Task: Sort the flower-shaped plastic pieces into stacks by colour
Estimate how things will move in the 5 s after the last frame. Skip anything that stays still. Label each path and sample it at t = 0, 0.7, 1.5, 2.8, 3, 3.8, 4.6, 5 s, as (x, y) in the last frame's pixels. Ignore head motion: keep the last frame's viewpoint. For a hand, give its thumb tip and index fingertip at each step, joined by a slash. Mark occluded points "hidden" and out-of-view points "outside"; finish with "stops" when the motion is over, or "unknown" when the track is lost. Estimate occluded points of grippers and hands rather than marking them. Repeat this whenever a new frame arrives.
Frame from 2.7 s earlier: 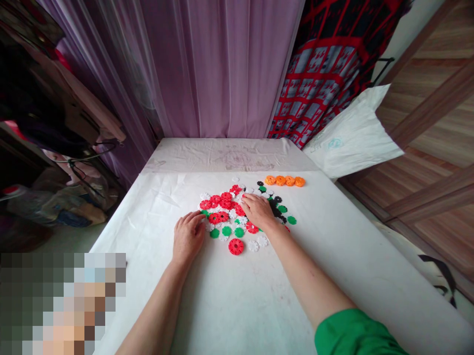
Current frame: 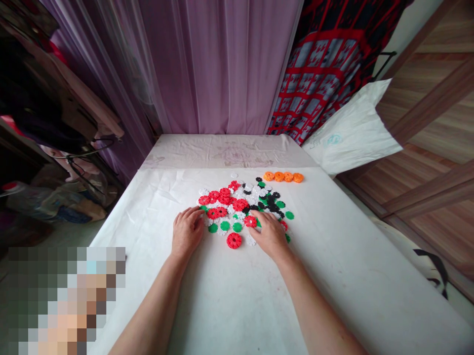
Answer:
red flower piece: (250, 221) (235, 239) hidden hidden hidden hidden hidden hidden
red flower piece: (284, 226) (284, 226) (284, 226) (284, 226) (270, 216) (248, 224) (235, 237) hidden
right hand: (251, 225)/(249, 213) (240, 245)/(237, 223) (262, 234)/(270, 221) (279, 212)/(275, 206) (269, 219)/(266, 213) (248, 230)/(251, 214) (237, 244)/(234, 226) (266, 213)/(262, 208)

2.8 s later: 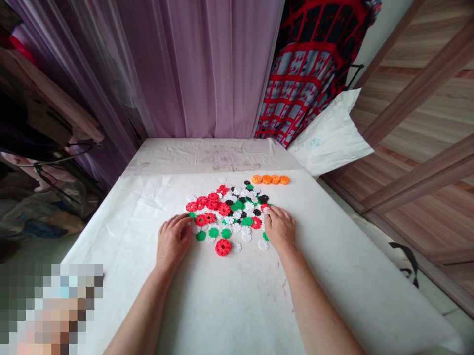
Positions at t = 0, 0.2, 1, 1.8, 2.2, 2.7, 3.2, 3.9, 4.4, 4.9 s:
red flower piece: (256, 223) (256, 221) (234, 231) (223, 245) hidden hidden hidden hidden hidden hidden
red flower piece: (264, 207) (264, 207) (264, 207) (264, 207) (264, 207) (264, 207) (265, 210) (266, 209) (264, 210) (221, 245)
right hand: (267, 215)/(263, 209) (257, 223)/(254, 216) (237, 236)/(239, 219) (226, 251)/(222, 233) (254, 217)/(251, 212) (270, 216)/(269, 219) (263, 210)/(266, 203) (263, 212)/(266, 201) (261, 211)/(264, 196) (225, 248)/(219, 222)

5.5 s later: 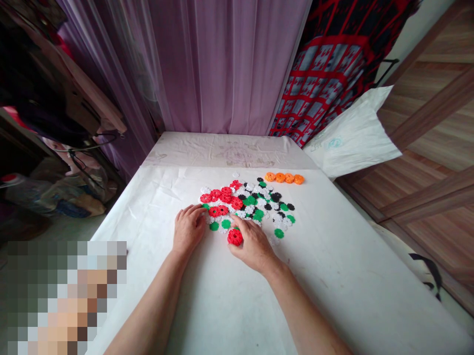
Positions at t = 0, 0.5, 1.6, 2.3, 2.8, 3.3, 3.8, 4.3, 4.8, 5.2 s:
red flower piece: (214, 211) (214, 211) (213, 210) (216, 225) (216, 225) (240, 231) (237, 235) hidden hidden hidden
red flower piece: (223, 210) (223, 210) (223, 210) (223, 210) (223, 210) (223, 210) (223, 210) (223, 210) (224, 210) (236, 220)
left hand: (202, 216)/(208, 210) (202, 217)/(207, 210) (215, 215)/(214, 209) (205, 210)/(206, 212) (180, 207)/(181, 202) (184, 208)/(187, 202) stops
right hand: (233, 242)/(229, 217) (233, 243)/(229, 217) (233, 220)/(229, 196) (234, 214)/(225, 213) (213, 229)/(214, 224) (244, 237)/(240, 218) (240, 241)/(233, 223) (242, 219)/(232, 213) (226, 214)/(215, 205) (237, 228)/(229, 206)

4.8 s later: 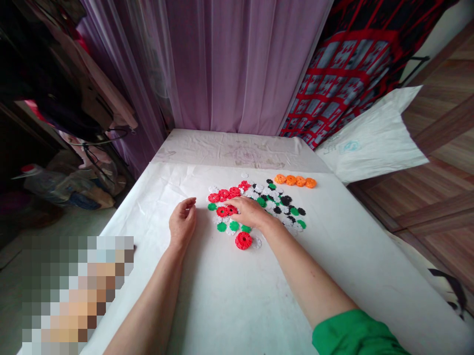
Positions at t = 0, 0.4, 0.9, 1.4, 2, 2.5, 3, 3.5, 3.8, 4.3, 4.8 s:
stack of red flower pieces: (243, 241) (243, 241) (243, 241) (243, 239) (244, 241) (243, 241) (272, 225) (308, 196) (313, 190) stops
red flower piece: (232, 210) (245, 222) (245, 238) hidden hidden hidden hidden hidden hidden hidden hidden
right hand: (234, 215)/(222, 205) (246, 230)/(238, 207) (247, 243)/(237, 220) (245, 243)/(235, 224) (242, 243)/(243, 220) (242, 243)/(244, 220) (269, 229)/(273, 205) (303, 199)/(313, 183) (308, 192)/(324, 178) (309, 191)/(324, 176) (308, 193)/(318, 177)

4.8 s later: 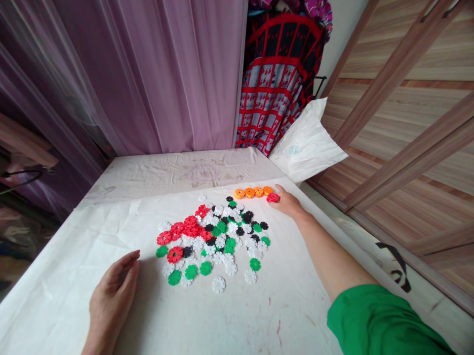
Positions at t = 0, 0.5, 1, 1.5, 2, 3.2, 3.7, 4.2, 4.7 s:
left hand: (136, 265)/(137, 256) (137, 264)/(137, 257) (137, 265)/(137, 256) (137, 265)/(139, 256) (137, 265)/(138, 256) (136, 265)/(142, 254) (136, 265)/(144, 254) (143, 265)/(150, 249) (194, 243)/(191, 225)
right hand: (269, 203)/(275, 186) (269, 201)/(278, 191) (269, 202)/(278, 191) (271, 202)/(278, 192) (274, 204)/(279, 198) (275, 212)/(277, 203) (177, 250)/(175, 232) (205, 261)/(200, 253) (205, 221)/(199, 216)

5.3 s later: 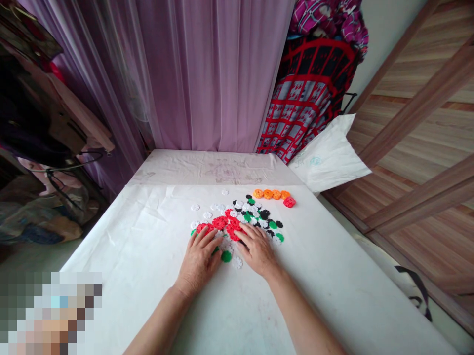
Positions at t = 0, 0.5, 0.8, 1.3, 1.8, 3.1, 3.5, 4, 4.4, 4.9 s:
red flower piece: hidden (242, 229) (242, 229) (240, 229) (225, 276) (231, 249) stops
red flower piece: hidden hidden hidden hidden hidden hidden (257, 229) (264, 226) (240, 241) (232, 247)
left hand: (217, 251)/(222, 238) (188, 225)/(191, 217) (186, 223)/(187, 215) (186, 224)/(188, 216) (187, 224)/(189, 216) (187, 226)/(191, 217) stops
right hand: (240, 242)/(234, 232) (250, 234)/(247, 227) (238, 232)/(242, 224) (238, 229)/(242, 223) (224, 293)/(219, 267) (252, 253)/(248, 255) (261, 235)/(258, 228) (263, 229)/(268, 217) (239, 245)/(240, 226) (230, 252)/(227, 232)

